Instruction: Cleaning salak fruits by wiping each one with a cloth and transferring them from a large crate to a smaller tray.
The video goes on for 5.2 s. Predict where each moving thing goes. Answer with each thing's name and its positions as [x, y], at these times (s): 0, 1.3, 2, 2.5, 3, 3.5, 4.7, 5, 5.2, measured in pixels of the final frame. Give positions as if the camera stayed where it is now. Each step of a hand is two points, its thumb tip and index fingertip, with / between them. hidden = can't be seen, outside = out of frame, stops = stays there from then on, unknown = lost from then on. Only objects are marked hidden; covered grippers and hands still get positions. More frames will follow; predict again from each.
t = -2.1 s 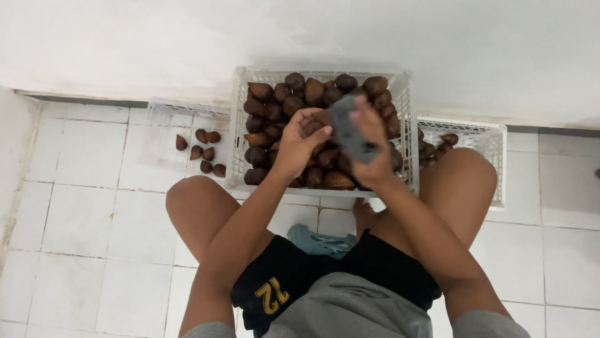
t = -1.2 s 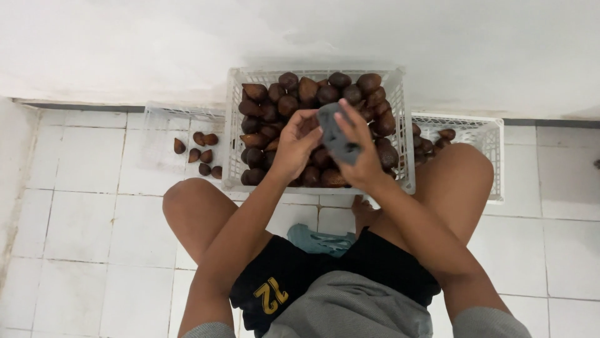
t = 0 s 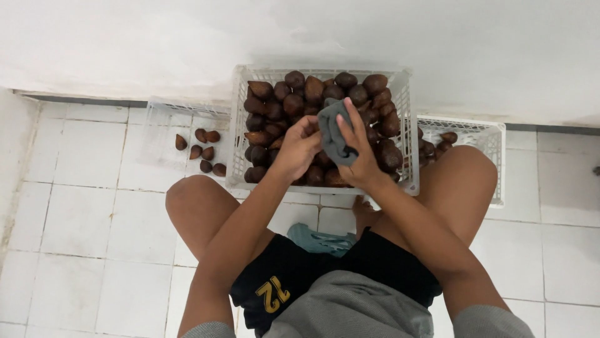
gray wiping cloth: [336, 133] [360, 137] [362, 143] [353, 131] [357, 135] [345, 137] [353, 135] [360, 134] [359, 137]
brown salak fruit: hidden [342, 138] [347, 141] [331, 127] [340, 134] [331, 135] [334, 133] [343, 131] [339, 127]
left hand: [328, 129]/[328, 118] [337, 148]/[333, 123] [341, 147]/[348, 133] [338, 135]/[332, 117] [335, 141]/[339, 125] [331, 138]/[333, 123] [338, 136]/[333, 121] [336, 135]/[341, 119] [335, 136]/[334, 111]
right hand: [331, 144]/[337, 113] [360, 111]/[351, 120] [360, 115]/[349, 120] [350, 121]/[347, 112] [355, 107]/[353, 114] [340, 132]/[342, 114] [350, 117]/[349, 124] [370, 113]/[364, 114] [366, 114]/[360, 115]

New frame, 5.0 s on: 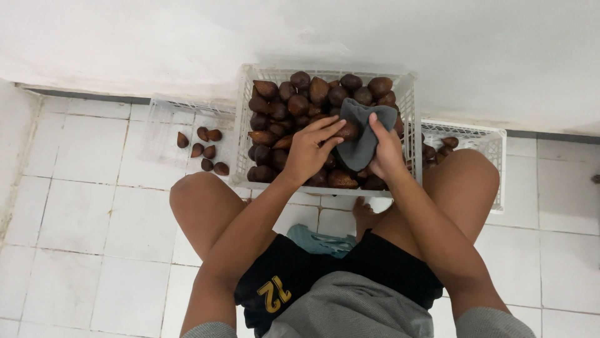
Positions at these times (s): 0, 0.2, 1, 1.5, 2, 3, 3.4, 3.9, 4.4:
gray wiping cloth: [364, 134] [363, 138] [360, 132] [372, 123] [351, 139] [366, 127] [344, 137] [350, 136] [366, 126]
brown salak fruit: [347, 131] [343, 126] [339, 123] [331, 116] [334, 137] [336, 125] [325, 128] [327, 118] [340, 126]
left hand: [341, 134]/[345, 118] [339, 135]/[339, 110] [345, 136]/[334, 110] [335, 127]/[325, 106] [347, 146]/[343, 129] [328, 126]/[333, 116] [337, 127]/[337, 118] [331, 123]/[330, 112] [333, 127]/[336, 114]
right hand: [374, 114]/[367, 115] [371, 114]/[363, 116] [365, 119]/[357, 112] [377, 118]/[381, 111] [349, 135]/[346, 111] [376, 116]/[376, 110] [339, 137]/[346, 112] [343, 137]/[354, 107] [369, 117]/[371, 110]

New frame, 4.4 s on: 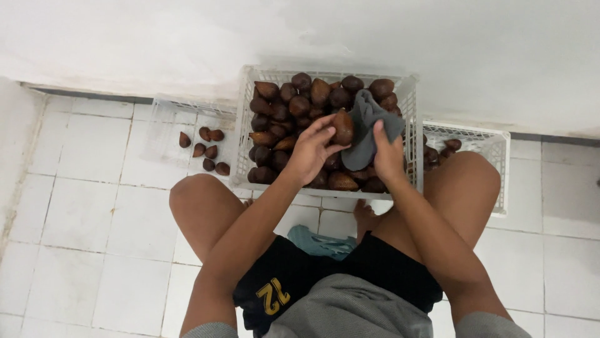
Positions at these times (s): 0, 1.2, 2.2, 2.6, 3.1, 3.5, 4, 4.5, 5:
gray wiping cloth: [368, 128] [350, 137] [378, 125] [362, 132] [366, 143] [384, 141] [387, 130] [379, 130] [369, 141]
brown salak fruit: [342, 128] [332, 128] [339, 124] [340, 130] [341, 133] [343, 135] [337, 133] [343, 130] [353, 139]
left hand: [335, 128]/[339, 115] [337, 130]/[338, 117] [338, 128]/[336, 112] [342, 133]/[337, 118] [345, 135]/[343, 122] [341, 130]/[343, 124] [337, 130]/[338, 119] [333, 125]/[330, 129] [349, 144]/[336, 137]
right hand: [372, 118]/[374, 111] [347, 139]/[355, 121] [391, 124]/[393, 113] [359, 130]/[361, 112] [356, 139]/[359, 125] [378, 134]/[384, 129] [397, 113]/[405, 120] [372, 139]/[386, 110] [378, 112]/[367, 115]

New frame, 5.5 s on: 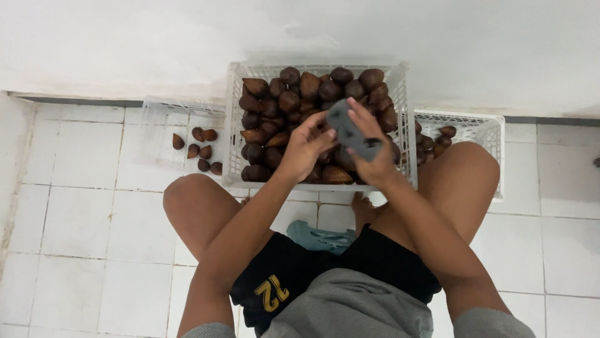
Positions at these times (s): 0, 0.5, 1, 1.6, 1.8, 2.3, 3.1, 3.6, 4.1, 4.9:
gray wiping cloth: [350, 132] [369, 123] [366, 130] [371, 127] [372, 126] [347, 139] [338, 135] [360, 122] [362, 122] [373, 121]
left hand: [334, 130]/[333, 113] [328, 135]/[329, 111] [332, 136]/[323, 123] [338, 137]/[322, 113] [341, 138]/[322, 111] [343, 142]/[331, 117] [330, 130]/[332, 111] [324, 122]/[324, 107] [326, 124]/[334, 107] [322, 123]/[333, 107]
right hand: [354, 137]/[359, 101] [395, 106]/[380, 104] [393, 123]/[386, 109] [399, 120]/[390, 109] [396, 121]/[389, 108] [358, 130]/[345, 122] [332, 154]/[340, 109] [374, 134]/[380, 114] [383, 105]/[363, 106] [399, 117]/[389, 103]

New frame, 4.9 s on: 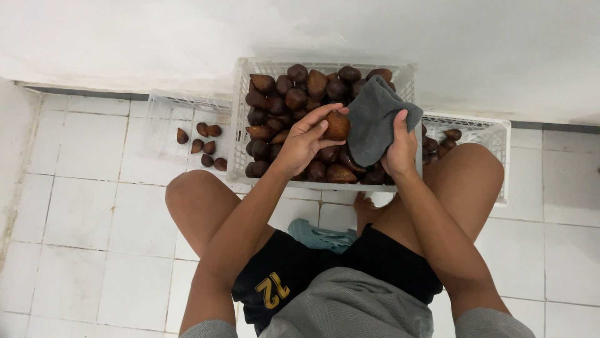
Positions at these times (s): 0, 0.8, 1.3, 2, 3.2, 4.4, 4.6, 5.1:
gray wiping cloth: [378, 120] [374, 120] [358, 136] [365, 127] [360, 127] [356, 130] [350, 134] [360, 121]
brown salak fruit: [336, 126] [326, 120] [332, 125] [330, 118] [327, 120] [331, 126] [323, 126] [332, 122]
left hand: [327, 121]/[339, 105] [324, 118]/[325, 103] [339, 130]/[331, 109] [333, 121]/[319, 109] [336, 131]/[330, 103] [341, 132]/[328, 110] [336, 129]/[320, 110] [340, 134]/[330, 108]
right hand: [405, 117]/[394, 103] [403, 116]/[391, 103] [381, 117]/[359, 115] [395, 111]/[371, 115] [387, 120]/[368, 114] [376, 129]/[366, 123] [361, 140]/[356, 125] [368, 120]/[374, 128]

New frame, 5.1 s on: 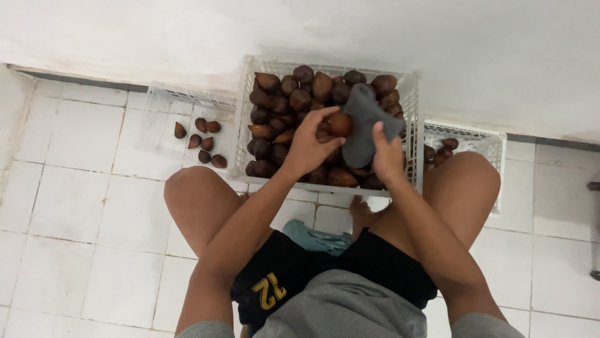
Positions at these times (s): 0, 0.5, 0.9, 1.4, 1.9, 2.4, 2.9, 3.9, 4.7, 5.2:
gray wiping cloth: [367, 125] [367, 120] [347, 135] [353, 139] [374, 123] [349, 143] [360, 133] [354, 159] [384, 125] [350, 150]
brown salak fruit: [339, 124] [329, 117] [326, 115] [330, 115] [322, 115] [326, 125] [332, 125] [347, 128] [332, 115] [331, 138]
left hand: [347, 136]/[338, 110] [340, 124]/[328, 108] [341, 124]/[327, 110] [337, 124]/[327, 107] [332, 119]/[319, 111] [328, 116]/[318, 113] [327, 115]/[323, 122] [352, 142]/[343, 112] [339, 128]/[330, 98] [337, 146]/[341, 115]
right hand: [376, 124]/[379, 132] [391, 123]/[384, 110] [351, 138]/[346, 125] [371, 135]/[364, 126] [406, 113]/[395, 105] [373, 122]/[361, 119] [371, 123]/[372, 116] [357, 119]/[369, 130] [383, 126]/[402, 118] [345, 149]/[351, 128]

